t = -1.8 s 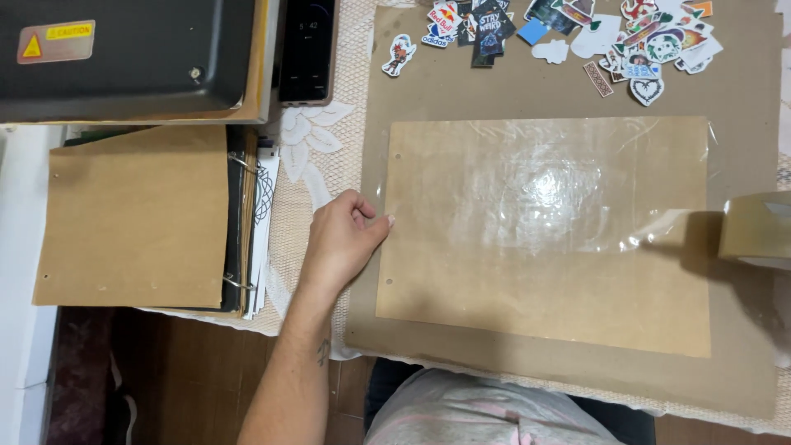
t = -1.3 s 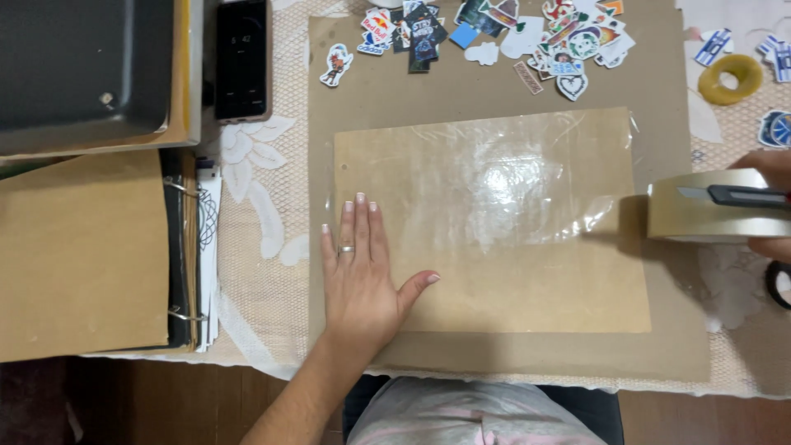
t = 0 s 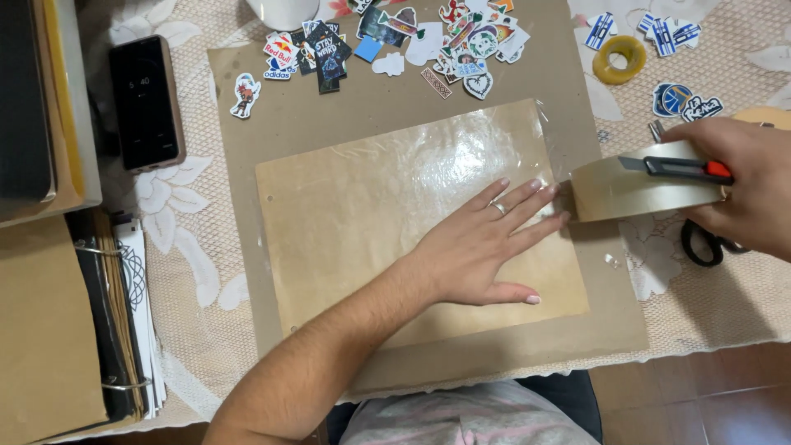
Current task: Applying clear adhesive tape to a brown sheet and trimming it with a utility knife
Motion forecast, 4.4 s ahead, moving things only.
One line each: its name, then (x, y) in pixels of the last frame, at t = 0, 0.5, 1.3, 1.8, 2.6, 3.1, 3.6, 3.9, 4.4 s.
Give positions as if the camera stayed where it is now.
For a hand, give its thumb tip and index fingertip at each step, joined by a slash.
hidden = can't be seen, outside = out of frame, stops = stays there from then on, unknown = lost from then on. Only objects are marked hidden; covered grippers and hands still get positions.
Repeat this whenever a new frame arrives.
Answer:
large roll of clear packing tape: (645, 183) (656, 176) (656, 176) (656, 176) (735, 120) (670, 110) (655, 179) (655, 176) (627, 181)
black and red utility knife: (686, 168) (637, 182) (567, 201) (636, 312) outside outside (776, 125) (775, 114) (752, 137)
left hand: (539, 301)/(558, 212) (535, 300)/(559, 220) (532, 297)/(551, 219) (527, 297)/(549, 218) (580, 280)/(557, 179) (378, 271)/(323, 210) (511, 222)/(526, 189) (559, 209)/(550, 195) (524, 197)/(520, 195)

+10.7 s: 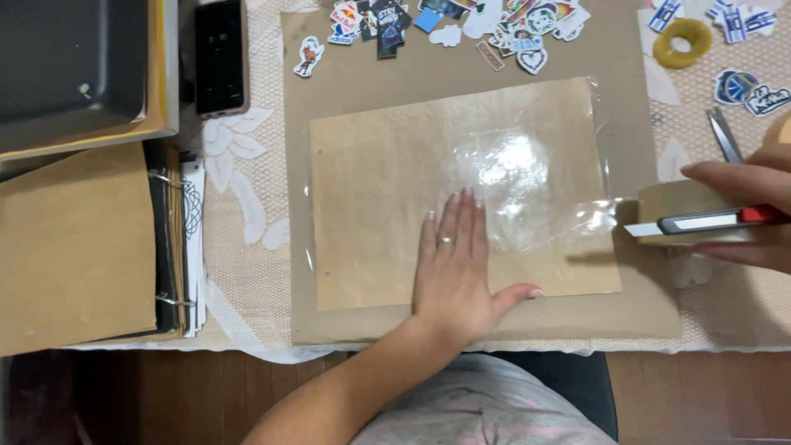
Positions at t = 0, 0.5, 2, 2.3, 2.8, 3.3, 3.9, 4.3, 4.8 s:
large roll of clear packing tape: (702, 210) (699, 212) (710, 216) (710, 216) (710, 216) outside (641, 90) (560, 97) (556, 107)
black and red utility knife: (714, 221) (701, 225) (625, 242) (631, 268) outside outside (785, 53) (643, 54) (635, 62)
left hand: (536, 286)/(474, 200) (623, 320)/(606, 211) (565, 320)/(600, 238) (565, 319)/(602, 240) (566, 321)/(603, 243) (580, 323)/(613, 234) (437, 282)/(402, 206) (477, 294)/(465, 237) (385, 286)/(365, 230)
right hand: (703, 251)/(691, 165) (694, 257)/(685, 165) (607, 296)/(623, 234) (616, 315)/(625, 253) outside outside (655, 114)/(679, 49) (573, 114)/(567, 73) (567, 120)/(560, 74)

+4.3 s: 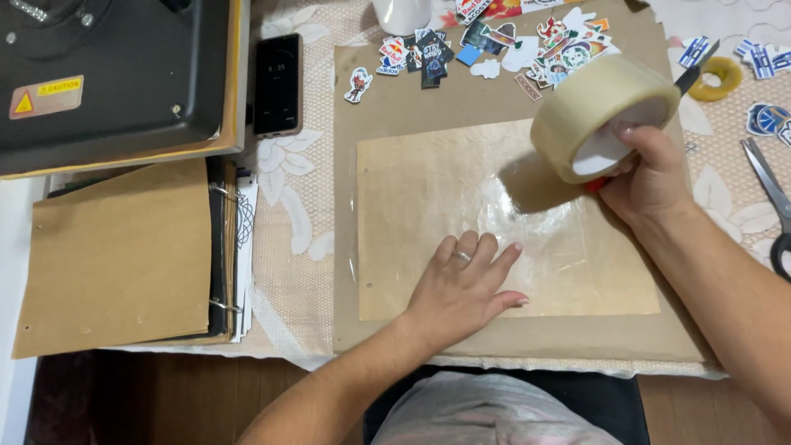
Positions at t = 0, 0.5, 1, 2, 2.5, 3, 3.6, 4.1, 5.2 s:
large roll of clear packing tape: (604, 119) (600, 128) (600, 159) (589, 163) (599, 151) (591, 159) (602, 164) (598, 160) (569, 178)
black and red utility knife: (686, 80) (679, 88) (691, 112) (690, 129) (700, 123) (690, 129) (710, 126) (704, 127) (636, 183)
left hand: (522, 301)/(511, 246) (431, 292)/(413, 237) (467, 213)/(505, 207) (535, 237)/(530, 217) (432, 203)/(429, 200) (344, 131)/(338, 135) (498, 172)/(531, 176) (514, 189)/(518, 191) (413, 189)/(412, 198)
right hand: (619, 133)/(610, 97) (613, 139)/(604, 98) (609, 168)/(616, 127) (608, 183)/(628, 117) (616, 173)/(638, 106) (609, 174)/(629, 116) (623, 185)/(638, 119) (623, 185)/(638, 118) (591, 207)/(596, 152)

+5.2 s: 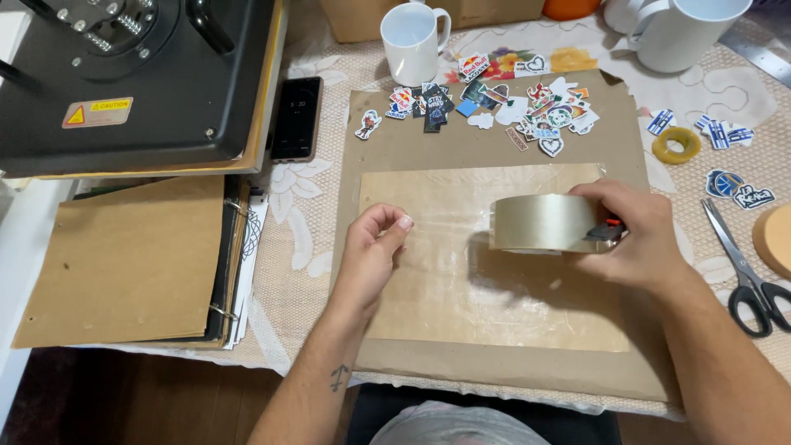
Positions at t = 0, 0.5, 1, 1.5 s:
large roll of clear packing tape: (548, 224) (558, 220) (598, 201) (621, 188)
black and red utility knife: (604, 232) (591, 228) (655, 202) (664, 194)
left hand: (408, 221)/(406, 229) (373, 214)/(374, 219) (340, 212)/(341, 215) (311, 213)/(312, 216)
right hand: (565, 251)/(571, 203) (595, 233)/(586, 193) (634, 216)/(625, 171) (659, 185)/(647, 153)

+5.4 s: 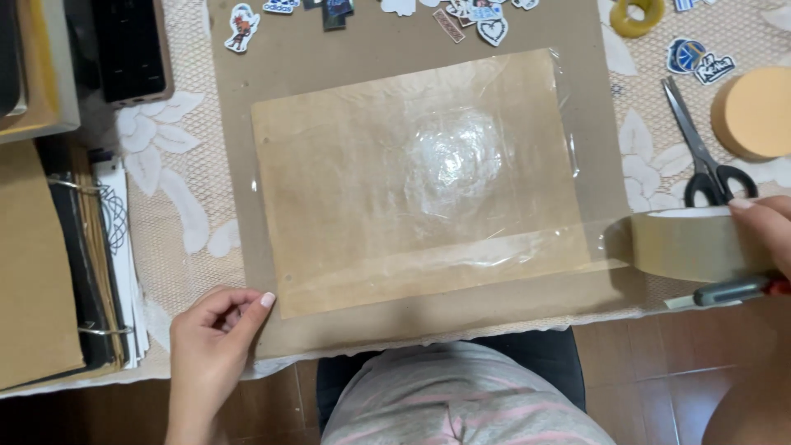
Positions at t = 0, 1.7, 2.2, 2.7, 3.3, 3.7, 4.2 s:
large roll of clear packing tape: (698, 244) hidden hidden (686, 240) (686, 243) (707, 240) (722, 232)
black and red utility knife: (735, 292) hidden hidden (711, 279) (687, 279) (754, 282) (768, 271)
left hand: (267, 299)/(266, 302) (284, 293)/(272, 304) (346, 325)/(305, 266) (353, 325)/(254, 286) (606, 345)/(570, 223) (563, 352)/(600, 252) (562, 353)/(602, 250)

